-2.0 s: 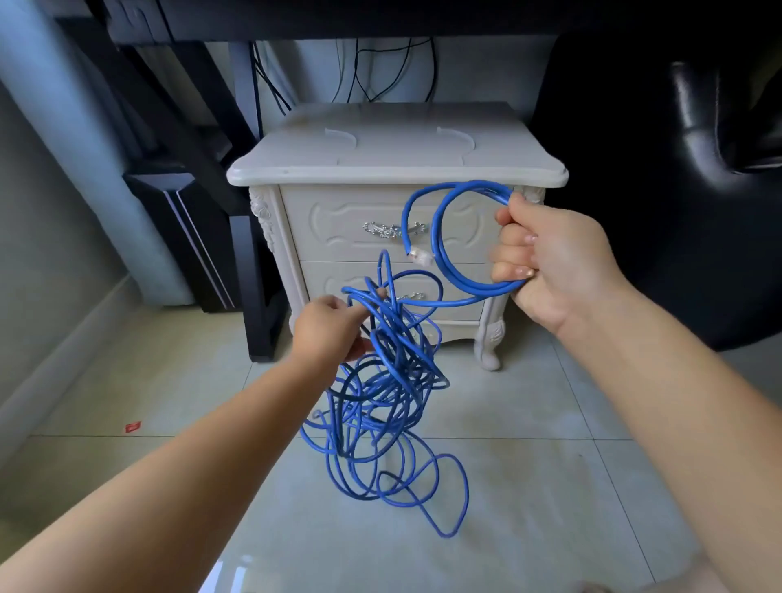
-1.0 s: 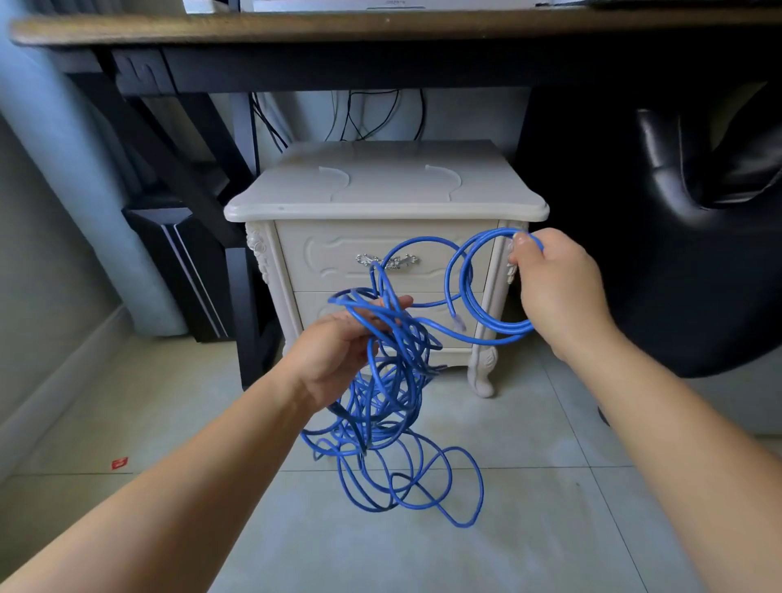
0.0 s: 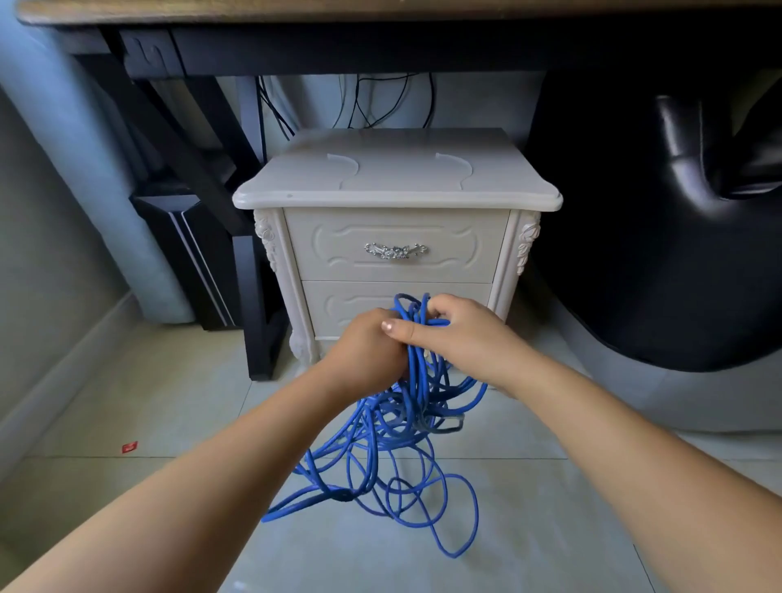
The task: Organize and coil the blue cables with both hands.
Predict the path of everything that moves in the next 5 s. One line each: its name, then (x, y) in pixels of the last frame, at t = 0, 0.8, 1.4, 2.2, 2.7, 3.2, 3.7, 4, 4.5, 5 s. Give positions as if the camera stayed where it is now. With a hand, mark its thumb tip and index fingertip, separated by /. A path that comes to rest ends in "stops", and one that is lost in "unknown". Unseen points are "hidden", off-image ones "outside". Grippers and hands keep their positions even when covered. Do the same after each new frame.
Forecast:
blue ethernet cable: (397, 416) (400, 413) (410, 412) (403, 412) (403, 401) (405, 408) (402, 408) (406, 400) (407, 409) (411, 405)
left hand: (388, 345)/(394, 360) (372, 284)/(379, 307) (367, 240)/(393, 287) (335, 258)/(356, 283) (342, 262)/(363, 279) (376, 262)/(394, 310) (354, 253)/(360, 299) (337, 245)/(362, 284) (391, 270)/(398, 298) (376, 273)/(387, 294)
right hand: (384, 322)/(409, 332) (431, 279)/(413, 292) (406, 280)/(398, 288) (408, 299)/(392, 294) (403, 292)/(400, 290) (400, 293)/(391, 288) (398, 337)/(392, 333) (416, 280)/(408, 288) (395, 291)/(390, 296) (402, 301)/(398, 301)

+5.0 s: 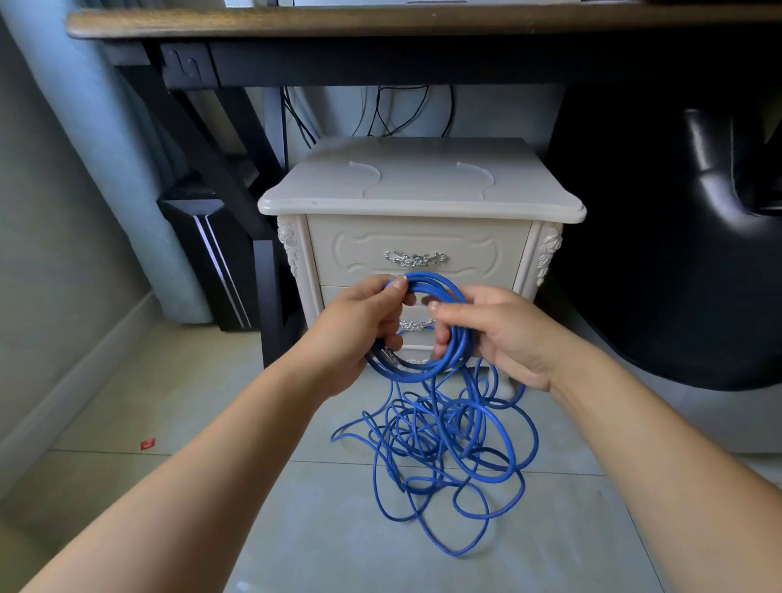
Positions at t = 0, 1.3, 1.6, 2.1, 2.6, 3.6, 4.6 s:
blue ethernet cable: (434, 416) (437, 405) (455, 399) (453, 394) (435, 404) (440, 410) (423, 411)
left hand: (402, 282)/(412, 304) (406, 260)/(435, 301) (453, 364)/(439, 342) (428, 322)/(440, 324) (403, 306)/(415, 314) (439, 311)/(446, 281) (382, 270)/(399, 278)
right hand: (427, 311)/(422, 311) (465, 282)/(449, 284) (496, 269)/(480, 269) (545, 264)/(525, 260) (502, 281)/(494, 278) (459, 309)/(449, 293) (447, 271)/(430, 282)

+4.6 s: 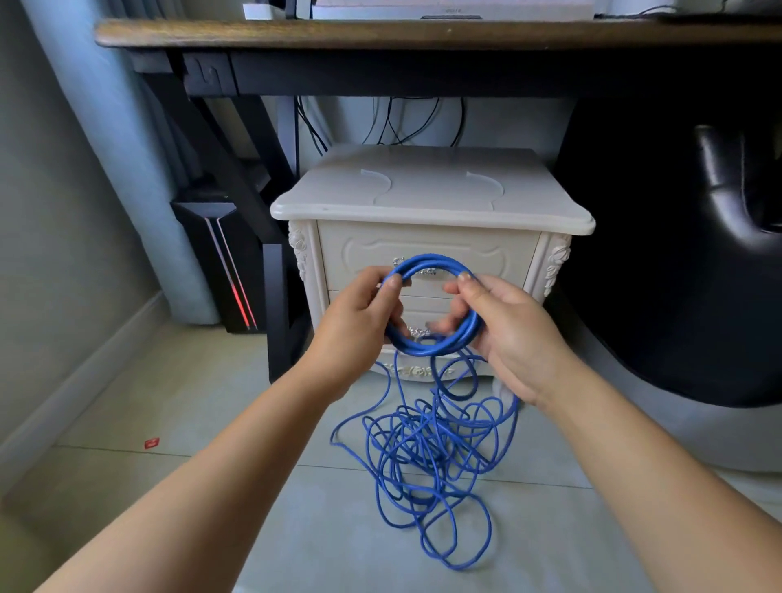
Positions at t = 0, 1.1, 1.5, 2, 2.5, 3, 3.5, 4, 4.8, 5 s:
left hand: (393, 277)/(409, 285) (447, 322)/(464, 343) (440, 324)/(455, 322) (461, 315)/(468, 302) (420, 282)/(414, 304) (394, 270)/(402, 280) (425, 302)/(417, 328) (396, 266)/(394, 309) (415, 274)/(425, 314) (442, 293)/(442, 287)
right hand: (457, 280)/(440, 290) (493, 275)/(479, 286) (537, 280)/(527, 285) (457, 321)/(447, 341) (512, 290)/(484, 316) (407, 327)/(403, 331) (423, 319)/(423, 320) (433, 317)/(433, 327) (476, 277)/(469, 309) (465, 279)/(462, 311)

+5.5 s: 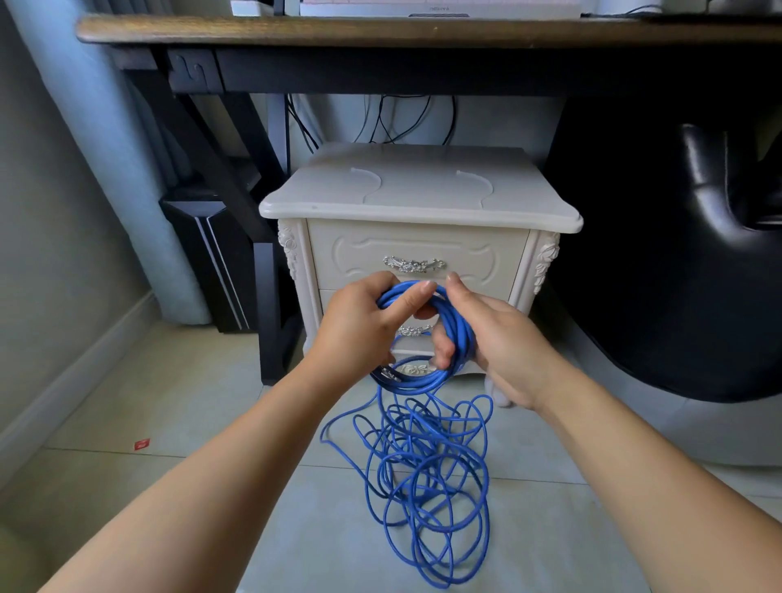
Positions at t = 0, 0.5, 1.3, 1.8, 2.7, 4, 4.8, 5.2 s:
left hand: (424, 279)/(403, 313) (401, 266)/(392, 306) (438, 305)/(418, 318) (393, 264)/(389, 305) (437, 280)/(422, 319) (424, 302)/(431, 286) (426, 308)/(427, 312) (414, 311)/(426, 306)
right hand: (443, 278)/(417, 320) (448, 289)/(416, 309) (436, 314)/(434, 315) (438, 303)/(430, 309) (428, 302)/(419, 269) (432, 311)/(416, 299) (484, 295)/(472, 316) (424, 291)/(425, 323)

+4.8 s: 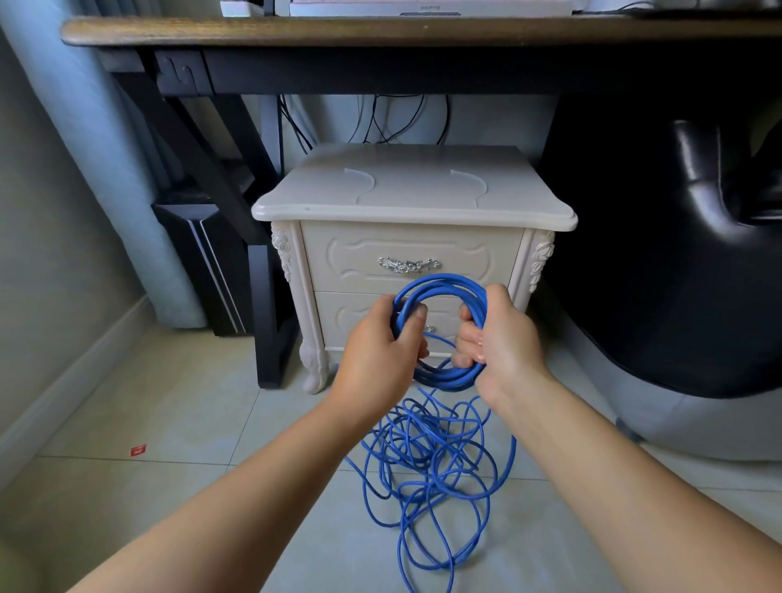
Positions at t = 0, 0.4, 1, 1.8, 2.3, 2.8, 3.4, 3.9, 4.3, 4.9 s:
blue ethernet cable: (430, 428) (427, 432) (425, 432) (418, 428) (422, 430) (416, 429) (420, 427) (426, 420) (417, 425) (414, 424)
left hand: (420, 309)/(421, 313) (408, 312)/(420, 307) (424, 320)/(425, 325) (391, 274)/(383, 318) (439, 295)/(437, 331) (392, 262)/(395, 303) (401, 282)/(430, 316) (416, 273)/(420, 317) (437, 287)/(419, 328) (394, 265)/(393, 318)
right hand: (478, 295)/(466, 317) (417, 292)/(418, 325) (442, 323)/(463, 326) (457, 277)/(448, 312) (435, 272)/(447, 331) (429, 311)/(437, 331) (450, 292)/(468, 311) (440, 304)/(450, 288) (485, 255)/(492, 255) (432, 280)/(411, 288)

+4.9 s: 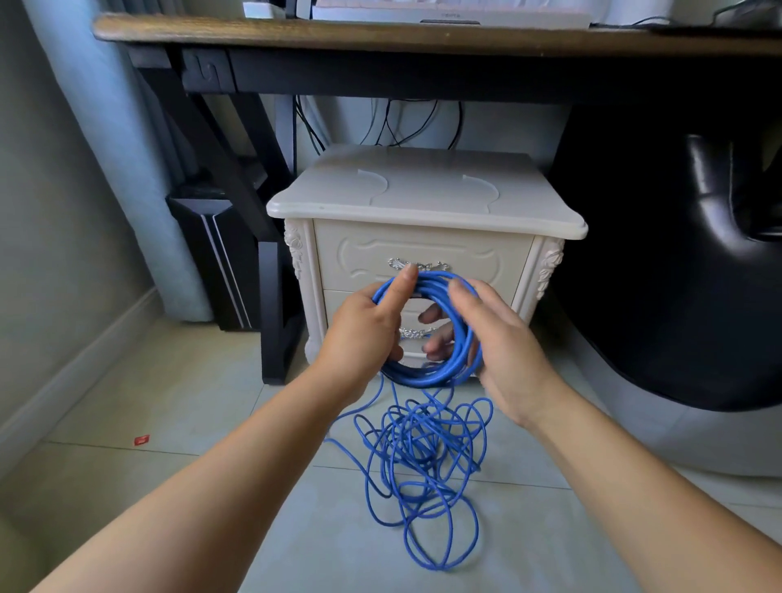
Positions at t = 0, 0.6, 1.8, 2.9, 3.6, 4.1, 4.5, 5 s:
left hand: (411, 266)/(408, 317) (402, 263)/(402, 310) (449, 308)/(440, 311) (407, 305)/(418, 308) (422, 330)/(427, 322) (398, 306)/(418, 307) (387, 308)/(408, 303) (430, 330)/(436, 293)
right hand: (448, 281)/(426, 289) (447, 295)/(445, 300) (494, 269)/(487, 324) (430, 337)/(437, 340) (449, 330)/(464, 348) (437, 322)/(450, 334) (429, 336)/(442, 333) (453, 344)/(444, 342)

